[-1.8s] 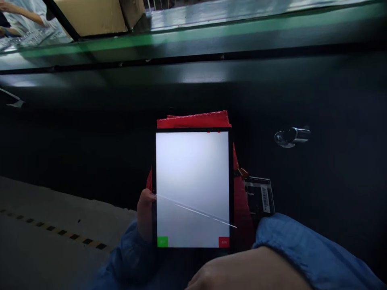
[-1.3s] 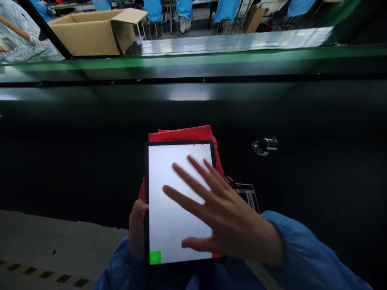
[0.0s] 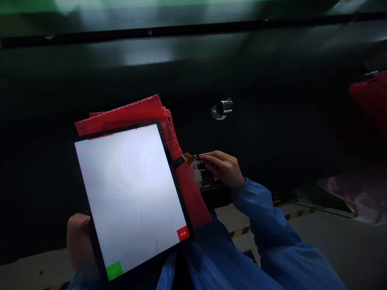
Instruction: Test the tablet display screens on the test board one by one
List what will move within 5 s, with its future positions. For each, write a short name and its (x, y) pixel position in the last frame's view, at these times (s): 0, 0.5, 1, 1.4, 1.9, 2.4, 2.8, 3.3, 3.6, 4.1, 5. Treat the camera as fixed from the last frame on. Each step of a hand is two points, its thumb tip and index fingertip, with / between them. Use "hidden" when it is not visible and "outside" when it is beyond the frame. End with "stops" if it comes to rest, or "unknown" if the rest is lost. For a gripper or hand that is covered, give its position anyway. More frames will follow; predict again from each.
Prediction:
tablet display screen: (133, 201) (104, 175) hidden (144, 184) (140, 195) (139, 192) (138, 193) (138, 195) (139, 193) (79, 207) (58, 191)
tablet display screen: hidden hidden hidden hidden hidden hidden hidden hidden hidden (148, 179) (140, 182)
red bubble wrap sheet: (178, 173) (178, 173) (178, 173) (178, 173) (178, 173) (178, 173) (178, 173) (178, 173) (144, 186) (79, 200) (52, 185)
orange flex cable: (189, 158) hidden hidden hidden hidden (182, 165) (178, 166) (196, 164) (196, 164) (193, 165) (175, 176)
right hand: (204, 160)/(200, 158) (227, 159)/(220, 158) (137, 172)/(126, 160) (160, 140)/(139, 135) (184, 178)/(179, 170) (187, 172)/(184, 174) (183, 172)/(181, 174) (228, 109)/(226, 95) (224, 106)/(217, 93) (193, 175)/(182, 161) (170, 196)/(168, 186)

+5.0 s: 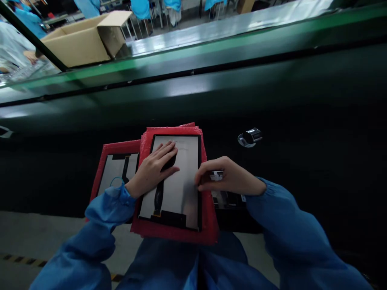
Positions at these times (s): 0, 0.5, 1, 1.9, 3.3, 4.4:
tablet display screen: (172, 182) (175, 180) (178, 178) stops
left hand: (179, 169)/(180, 149) (165, 172)/(166, 141) unknown
right hand: (197, 191)/(196, 186) (199, 191)/(199, 187) (206, 183)/(200, 185) (203, 183)/(203, 186) stops

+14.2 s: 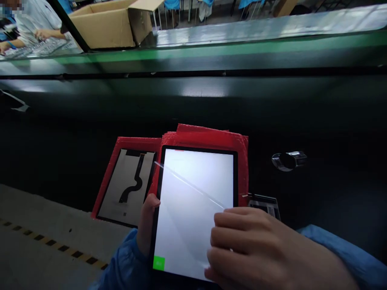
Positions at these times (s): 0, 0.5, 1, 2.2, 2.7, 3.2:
tablet display screen: hidden hidden (199, 224) (217, 248) (217, 235) (208, 219)
right hand: (205, 268)/(220, 268) outside (176, 182)/(165, 144) (237, 124)/(195, 131) (222, 131)/(198, 136) (218, 134)/(207, 139)

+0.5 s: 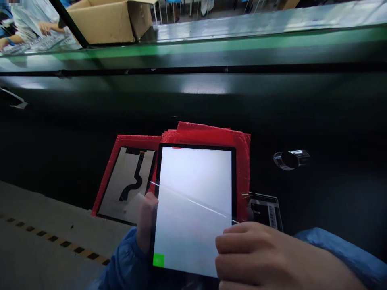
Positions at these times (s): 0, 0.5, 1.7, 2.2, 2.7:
tablet display screen: hidden (199, 224) (217, 247) (217, 234) (209, 218)
right hand: outside (175, 181)/(164, 142) (240, 122)/(196, 129) (224, 129)/(198, 134) (219, 132)/(208, 137)

